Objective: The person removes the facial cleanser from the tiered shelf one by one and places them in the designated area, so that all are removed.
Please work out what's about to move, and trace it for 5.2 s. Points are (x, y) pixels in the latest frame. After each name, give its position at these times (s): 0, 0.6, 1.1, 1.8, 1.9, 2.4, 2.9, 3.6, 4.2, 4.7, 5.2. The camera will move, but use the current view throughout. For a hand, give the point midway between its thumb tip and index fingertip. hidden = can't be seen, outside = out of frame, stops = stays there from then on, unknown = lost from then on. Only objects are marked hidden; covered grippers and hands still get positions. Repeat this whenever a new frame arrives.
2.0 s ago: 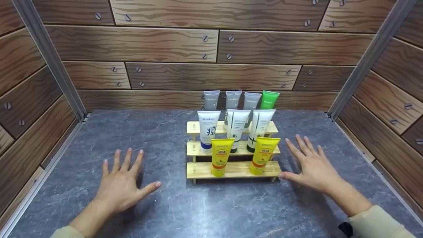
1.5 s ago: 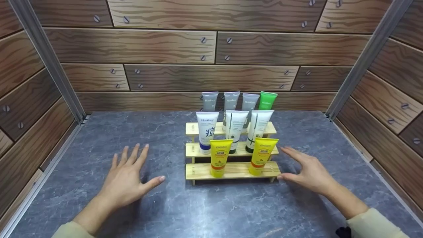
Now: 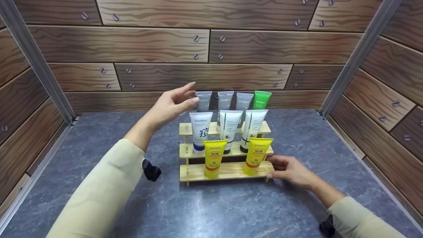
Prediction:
gray facial cleanser tube with white cap: (202, 108) (202, 108) (203, 108) (192, 104) (188, 103) (162, 105) (139, 117) (155, 133) (167, 139) (169, 143) (170, 144)
left hand: (204, 96) (208, 98) (208, 104) (198, 98) (192, 94) (168, 94) (148, 107) (163, 124) (175, 132) (177, 136) (178, 137)

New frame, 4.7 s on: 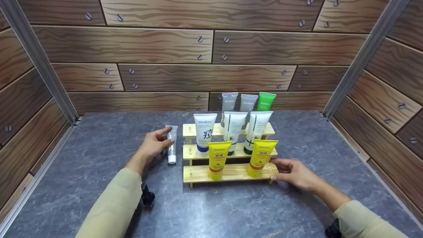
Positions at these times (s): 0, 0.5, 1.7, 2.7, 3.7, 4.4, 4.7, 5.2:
left hand: (180, 137) (181, 138) (179, 141) (173, 109) (229, 95) (237, 101) (238, 103) (238, 106)

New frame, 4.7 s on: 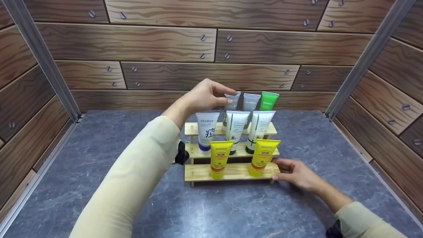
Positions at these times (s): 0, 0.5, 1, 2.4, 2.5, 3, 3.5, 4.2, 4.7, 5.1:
gray facial cleanser tube with white cap: (231, 107) (230, 108) (225, 109) (169, 109) (168, 110) (162, 117) (158, 122) (157, 133) (157, 140) (158, 144)
left hand: (240, 103) (240, 106) (233, 102) (177, 97) (175, 98) (169, 103) (164, 109) (165, 122) (165, 129) (167, 134)

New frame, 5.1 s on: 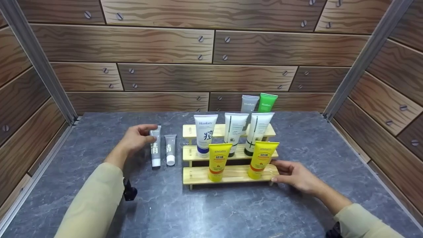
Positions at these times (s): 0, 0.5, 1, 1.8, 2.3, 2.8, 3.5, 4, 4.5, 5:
left hand: (165, 136) (166, 137) (167, 140) (168, 142) (168, 141) (168, 142) (163, 142) (154, 132) (166, 107) (207, 95)

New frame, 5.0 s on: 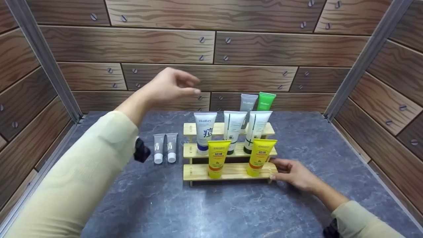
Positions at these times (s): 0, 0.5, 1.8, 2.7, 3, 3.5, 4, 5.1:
gray facial cleanser tube with white cap: (246, 109) (246, 109) (247, 110) (223, 97) (203, 89) (168, 92) (153, 109) (139, 133)
left hand: (207, 93) (241, 95) (255, 108) (232, 89) (211, 81) (175, 83) (160, 98) (148, 119)

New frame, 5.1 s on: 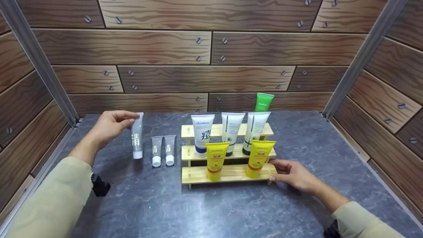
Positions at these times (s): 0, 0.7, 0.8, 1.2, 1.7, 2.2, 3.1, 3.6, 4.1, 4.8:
gray facial cleanser tube with white cap: (137, 136) (138, 145) (138, 146) (137, 149) (139, 150) (143, 150) (146, 153) (146, 152) stops
left hand: (145, 121) (147, 131) (147, 132) (146, 134) (151, 141) (153, 140) (158, 144) (156, 145) (154, 145) (150, 145)

